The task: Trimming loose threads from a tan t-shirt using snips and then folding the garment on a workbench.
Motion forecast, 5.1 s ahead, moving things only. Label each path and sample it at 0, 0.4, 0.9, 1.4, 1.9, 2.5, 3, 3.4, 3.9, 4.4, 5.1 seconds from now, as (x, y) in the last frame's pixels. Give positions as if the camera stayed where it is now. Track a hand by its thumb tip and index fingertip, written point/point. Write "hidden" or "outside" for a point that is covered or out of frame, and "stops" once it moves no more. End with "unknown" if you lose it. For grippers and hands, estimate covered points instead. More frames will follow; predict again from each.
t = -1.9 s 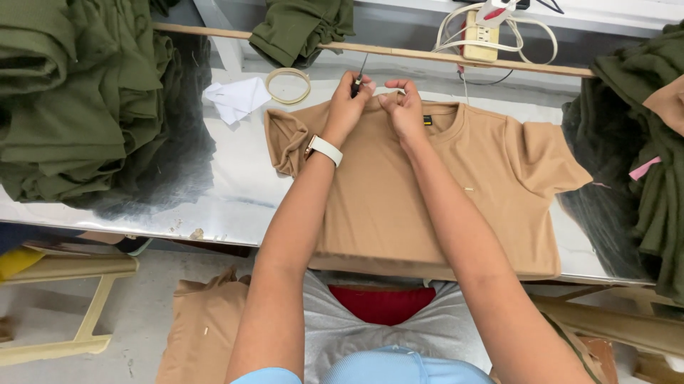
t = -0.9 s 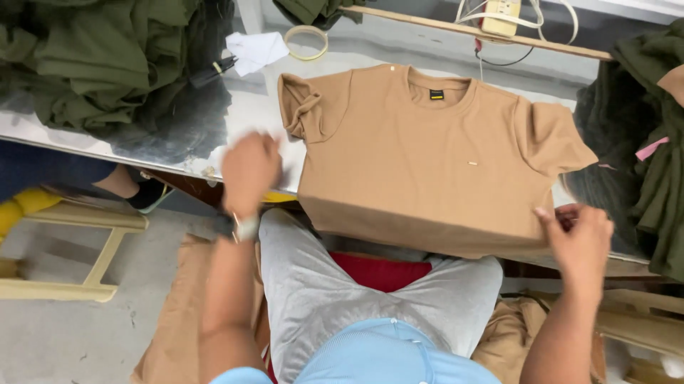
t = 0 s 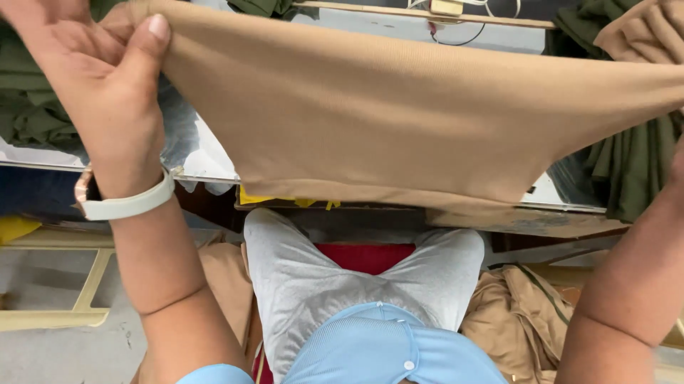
tan t-shirt: (390, 123) (403, 185) (419, 253) (394, 248) (446, 144) (403, 140) (402, 143) (391, 140) outside (203, 4) (197, 19)
left hand: (160, 11)/outside (104, 170)/(133, 170) (409, 253)/(404, 244) (377, 235)/(387, 245) (368, 42)/(376, 15) (357, 215)/(340, 205) (376, 207)/(359, 198) (372, 135)/(363, 96) outside (183, 27)/(177, 14) (215, 112)/(223, 94)

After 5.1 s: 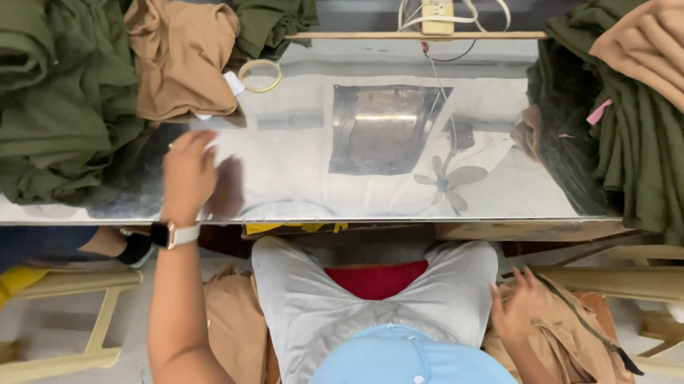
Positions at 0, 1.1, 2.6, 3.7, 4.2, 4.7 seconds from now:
tan t-shirt: (550, 331) (543, 324) (367, 273) (399, 161) (410, 169) (407, 158)
white fabric scrap: (233, 83) (173, 162) (192, 158) stops
left hand: (210, 151)/(216, 132) (221, 184)/(204, 190) (301, 271)/(314, 263) (303, 173)/(301, 161) (363, 125)/(362, 108) (413, 103)/(404, 82)
right hand: (491, 286)/(512, 272) (496, 344)/(496, 341) (474, 274)/(463, 262) (529, 160)/(536, 142) (541, 123)/(558, 106) outside

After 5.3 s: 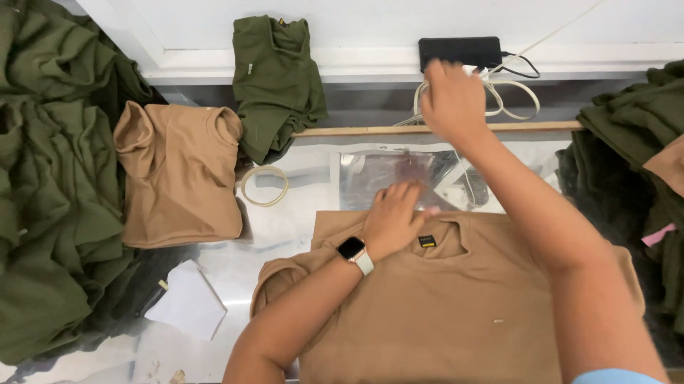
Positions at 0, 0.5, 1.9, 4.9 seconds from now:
tan t-shirt: (444, 299) (441, 328) (446, 311) hidden
left hand: (434, 210)/(424, 192) (426, 200)/(420, 193) (432, 206)/(428, 203) outside
right hand: (430, 95)/(434, 89) (448, 275)/(455, 259) (407, 238)/(402, 234) unknown

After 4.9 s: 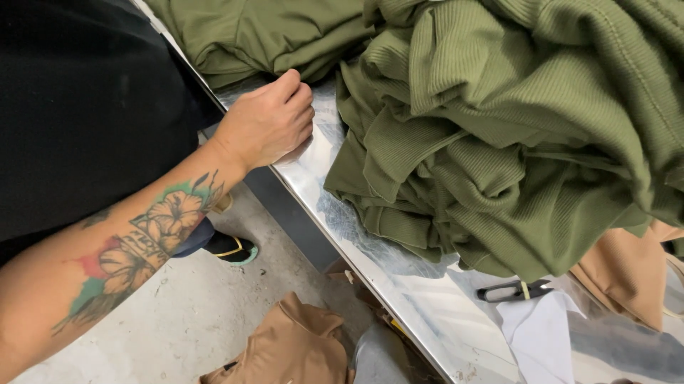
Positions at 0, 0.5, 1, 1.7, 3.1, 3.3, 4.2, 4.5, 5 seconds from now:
black thread snips: (515, 290) (515, 290) (515, 290) (515, 290) (515, 290) (515, 290) (508, 241) outside outside
left hand: (292, 98)/(275, 109) (313, 122)/(296, 119) (341, 178)/(324, 163) outside outside outside (509, 247)/(502, 239) outside outside

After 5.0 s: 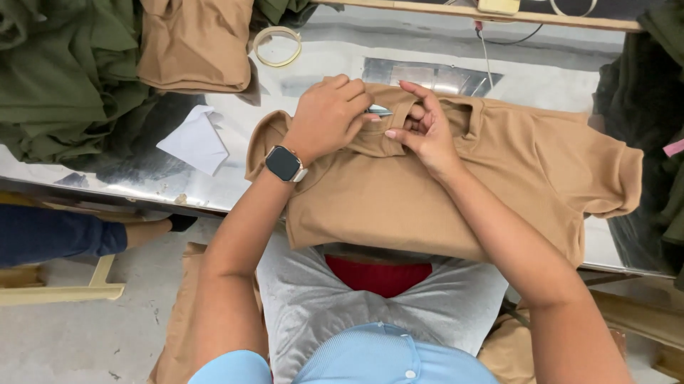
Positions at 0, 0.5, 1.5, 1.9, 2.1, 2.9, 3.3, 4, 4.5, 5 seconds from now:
tan t-shirt: (438, 181) (437, 179) (431, 174) (430, 172) (429, 177) (426, 172) (429, 172) (432, 174) (427, 172) (425, 174)
black thread snips: (375, 111) (375, 115) (327, 77) (330, 74) (379, 85) (377, 63) (401, 72) (428, 99) (416, 87) (434, 105)
left hand: (378, 117)/(365, 106) (378, 122)/(364, 112) (327, 83)/(314, 96) (325, 85)/(319, 79) (386, 99)/(370, 79) (381, 89)/(371, 72) (403, 84)/(394, 71) (432, 109)/(424, 101) (425, 100)/(416, 95) (422, 109)/(442, 98)
right hand: (387, 134)/(404, 83) (388, 134)/(406, 87) (398, 126)/(409, 90) (507, 82)/(504, 63) (472, 112)/(465, 91) (496, 86)/(488, 90) (489, 88)/(505, 77) (486, 119)/(479, 102) (458, 120)/(460, 106) (452, 116)/(460, 115)

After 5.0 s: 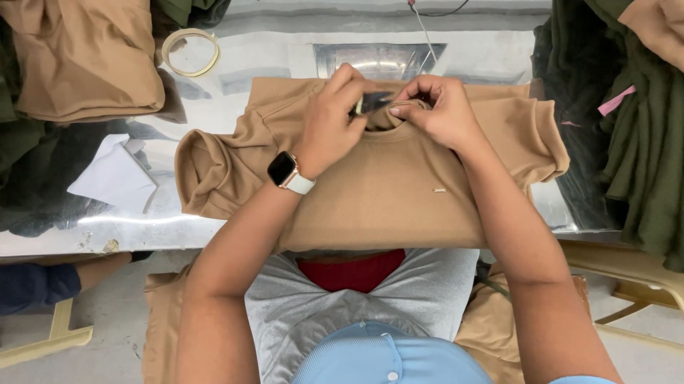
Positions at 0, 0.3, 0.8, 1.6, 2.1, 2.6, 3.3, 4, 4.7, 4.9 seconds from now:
black thread snips: (369, 102) (391, 121) (354, 103) (362, 97) (395, 129) (359, 101) (372, 122) (330, 67) (341, 81) (368, 112)
left hand: (359, 106)/(377, 93) (366, 110)/(380, 110) (366, 110)/(352, 101) (375, 107)/(362, 103) (371, 119)/(384, 115) (374, 111)/(355, 94) (374, 127)/(367, 116) (341, 83)/(347, 76) (344, 93)/(346, 81) (375, 120)/(365, 107)
right hand: (393, 108)/(400, 105) (386, 124)/(392, 114) (387, 124)/(391, 119) (384, 130)/(388, 125) (385, 132)/(390, 125) (387, 132)/(388, 126) (383, 138)/(384, 131) (393, 125)/(394, 118) (385, 130)/(398, 132) (392, 134)/(397, 129)

